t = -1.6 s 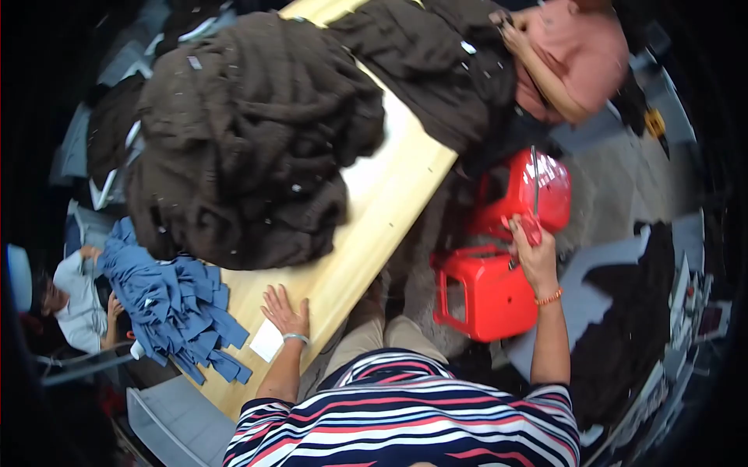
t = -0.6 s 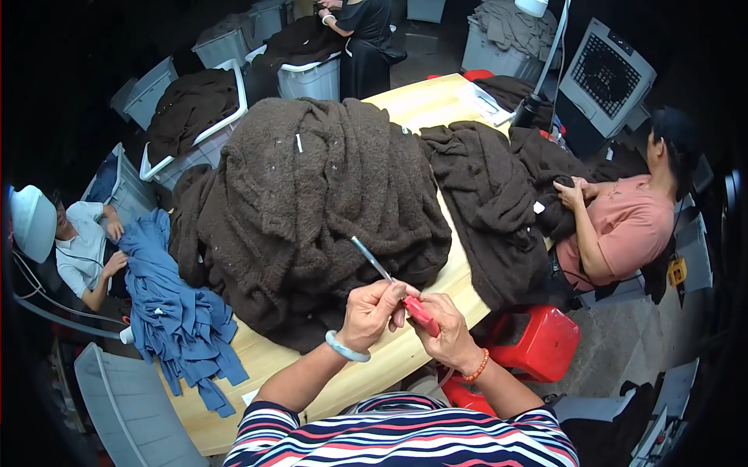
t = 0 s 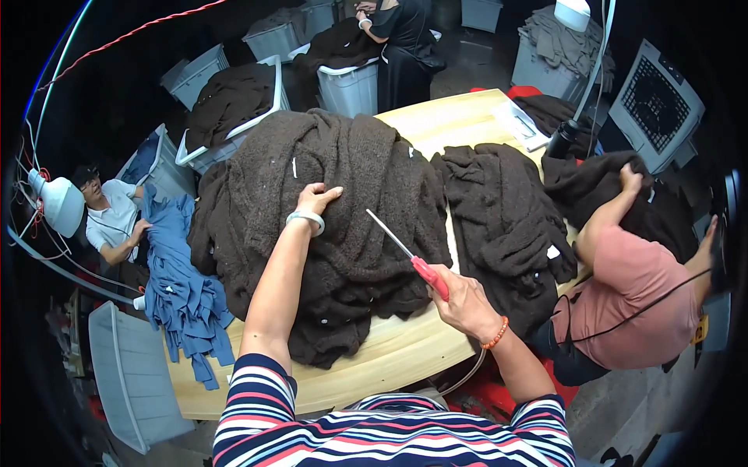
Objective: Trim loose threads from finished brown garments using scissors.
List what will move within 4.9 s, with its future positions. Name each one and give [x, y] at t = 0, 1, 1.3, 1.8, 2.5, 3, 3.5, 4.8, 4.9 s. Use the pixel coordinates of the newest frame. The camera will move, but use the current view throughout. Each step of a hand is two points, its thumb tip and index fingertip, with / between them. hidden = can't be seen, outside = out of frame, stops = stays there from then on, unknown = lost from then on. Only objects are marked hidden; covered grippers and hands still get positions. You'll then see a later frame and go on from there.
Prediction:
red air blow gun with metal nozzle: [422, 267] [398, 270] [390, 255] [393, 226] [383, 220] [414, 253] [410, 262] [468, 290] [466, 292]
brown knit cardigan with white label: [333, 198] [329, 195] [329, 198] [326, 191] [327, 191] [327, 194] [327, 194] [321, 184] [321, 184]
left hand: [340, 188]/[327, 185] [334, 202]/[336, 197] [338, 215]/[338, 213] [336, 179]/[338, 177] [330, 185]/[333, 181] [350, 222]/[344, 229] [342, 223]/[337, 227] [334, 259]/[323, 247] [339, 267]/[329, 259]
right hand: [431, 288]/[427, 268] [409, 288]/[408, 273] [402, 278]/[405, 268] [403, 246]/[404, 234] [397, 238]/[404, 236] [423, 273]/[425, 263] [424, 281]/[428, 275] [478, 301]/[478, 295] [475, 302]/[474, 296]

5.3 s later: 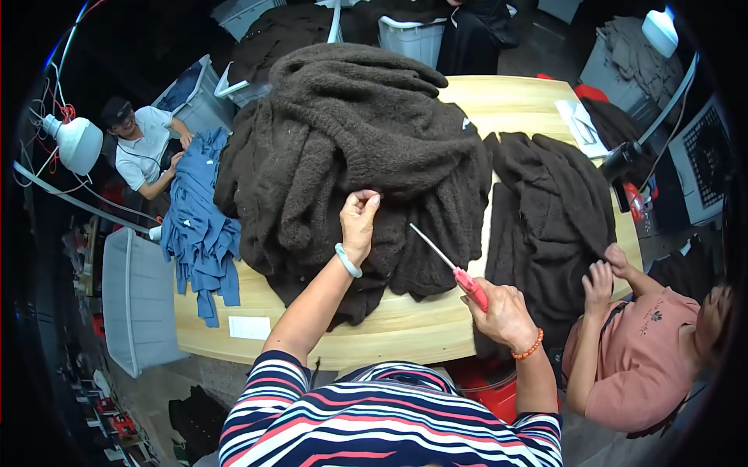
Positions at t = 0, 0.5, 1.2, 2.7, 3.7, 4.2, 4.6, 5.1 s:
red air blow gun with metal nozzle: [463, 279] [475, 276] [470, 228] [498, 291] [500, 289] [500, 291] [511, 294] [465, 253]
brown knit cardigan with white label: [362, 128] [376, 121] [381, 96] [329, 135] [329, 135] [329, 135] [329, 135] [338, 158]
left hand: [378, 198]/[375, 193] [387, 188]/[374, 178] [361, 75]/[368, 69] [457, 130]/[444, 104] [476, 111]/[469, 100] [459, 287]/[456, 237] [404, 215]/[398, 180] [310, 172]/[292, 162]
right hand: [469, 299]/[472, 289] [481, 294]/[483, 281] [474, 253]/[482, 247] [496, 298]/[498, 293] [497, 299]/[496, 291] [493, 304]/[496, 299] [502, 306]/[503, 298] [463, 274]/[461, 257]

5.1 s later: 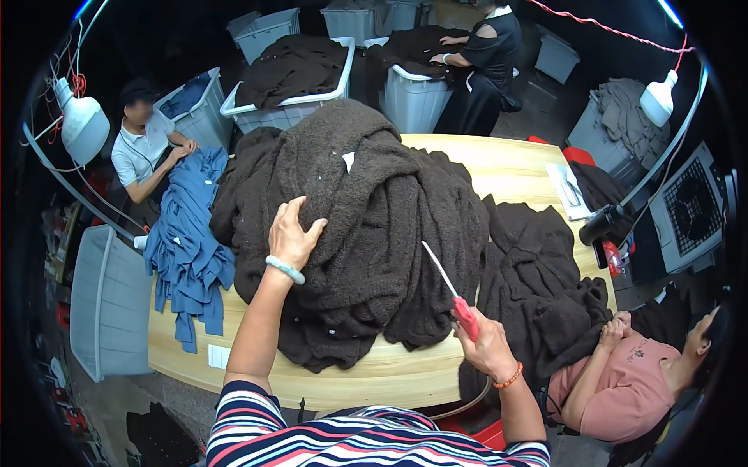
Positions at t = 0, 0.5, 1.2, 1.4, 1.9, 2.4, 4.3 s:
red air blow gun with metal nozzle: [462, 307] [374, 306] [378, 268] [371, 253] [374, 246] [376, 230] [365, 235]
left hand: [319, 215]/[301, 202] [320, 228]/[321, 222] [318, 178]/[308, 169] [326, 185]/[312, 193] [339, 163]/[336, 155] [328, 156]/[329, 151] [322, 167]/[327, 159]
right hand: [459, 326]/[458, 311] [391, 325]/[396, 317] [385, 295]/[390, 283] [383, 278]/[389, 270] [378, 273]/[387, 267] [379, 254]/[390, 250] [373, 257]/[382, 253]

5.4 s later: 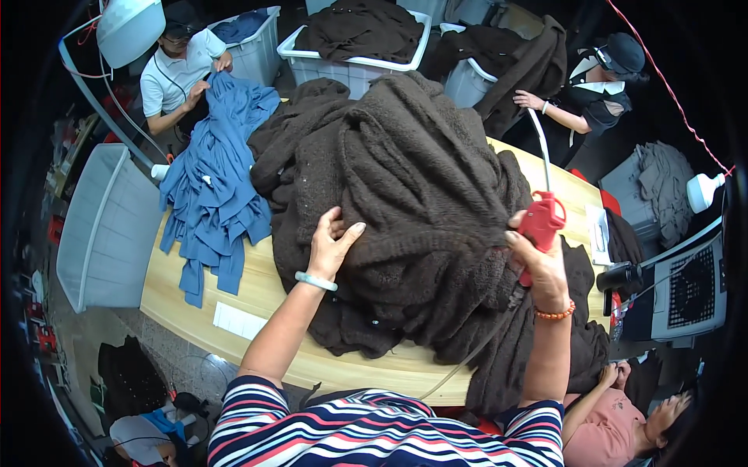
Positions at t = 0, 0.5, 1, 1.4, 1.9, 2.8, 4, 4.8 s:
red air blow gun with metal nozzle: [541, 215] [612, 276] [618, 274] [548, 294] [522, 297] [485, 306] [481, 299] [468, 301]
brown knit cardigan with white label: [421, 187] [469, 205] [470, 209] [461, 212] [431, 209] [459, 192] [437, 194] [439, 198]
left hand: [361, 228]/[335, 205] [325, 240]/[302, 221] [319, 195]/[339, 160] [410, 302]/[415, 304] [347, 263]/[331, 252] [481, 261]/[478, 248] [433, 231]/[430, 171] [430, 261]/[429, 220]
right hand: [508, 234]/[514, 222] [586, 281]/[593, 271] [591, 281]/[596, 271] [528, 315]/[530, 308] [509, 316]/[511, 309] [477, 327]/[477, 320] [477, 315]/[484, 309] [469, 322]/[479, 318]

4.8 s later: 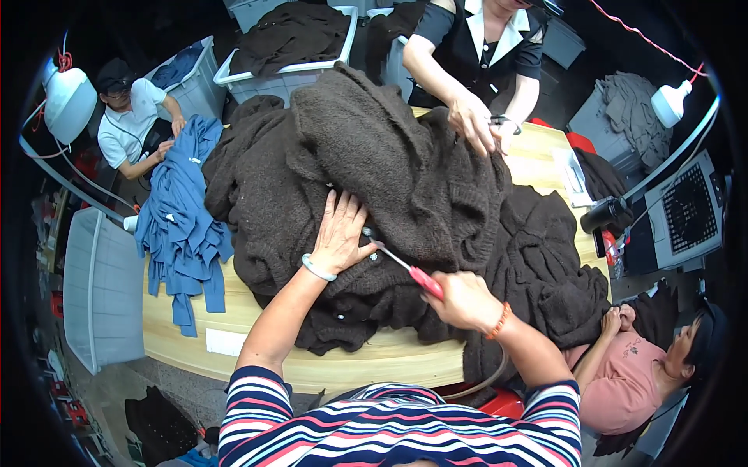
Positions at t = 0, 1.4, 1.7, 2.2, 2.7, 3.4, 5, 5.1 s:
red air blow gun with metal nozzle: [420, 277] [338, 256] [405, 256] hidden hidden [496, 285] [484, 233] [486, 232]
brown knit cardigan with white label: [368, 181] [361, 170] [324, 193] [290, 378] [535, 279] [539, 269] stops
left hand: [378, 245]/[365, 205] [369, 306]/[362, 255] [265, 251]/[252, 230] [511, 440]/[544, 355] [540, 316]/[552, 287] [456, 193]/[460, 171] [445, 178]/[445, 176] [446, 178]/[444, 175]
right hand: [425, 297]/[436, 291] [349, 288]/[345, 264] [397, 287]/[406, 273] [436, 354]/[434, 332] [522, 332]/[533, 309] [497, 304]/[501, 281] [487, 251]/[490, 242] [488, 251]/[491, 242]

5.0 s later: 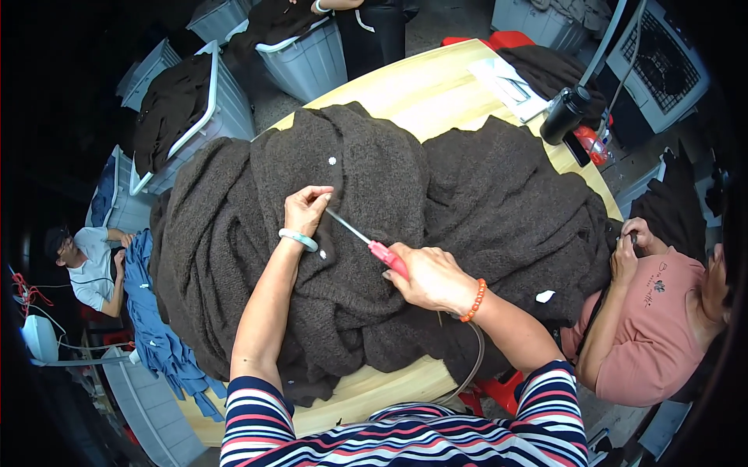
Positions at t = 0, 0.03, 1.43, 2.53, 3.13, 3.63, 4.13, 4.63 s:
red air blow gun with metal nozzle: [381, 251] [384, 248] [413, 241] [536, 367] [541, 362] [498, 377] [537, 390] [558, 389]
brown knit cardigan with buttons: [345, 198] [345, 196] [345, 213] [356, 206] [351, 205] [354, 202] [383, 214] [383, 214]
left hand: [328, 193]/[328, 188] [329, 191]/[328, 188] [365, 185]/[351, 194] [375, 200]/[350, 193] [373, 201]/[348, 196] [373, 198]/[348, 192] [525, 282]/[528, 257] [549, 305]/[551, 294]
right hand: [392, 274]/[396, 256] [394, 273]/[398, 255] [419, 266]/[428, 254] [528, 387]/[540, 374] [532, 383]/[545, 371] [497, 393]/[510, 381] [525, 403]/[540, 387] [548, 402]/[562, 385]

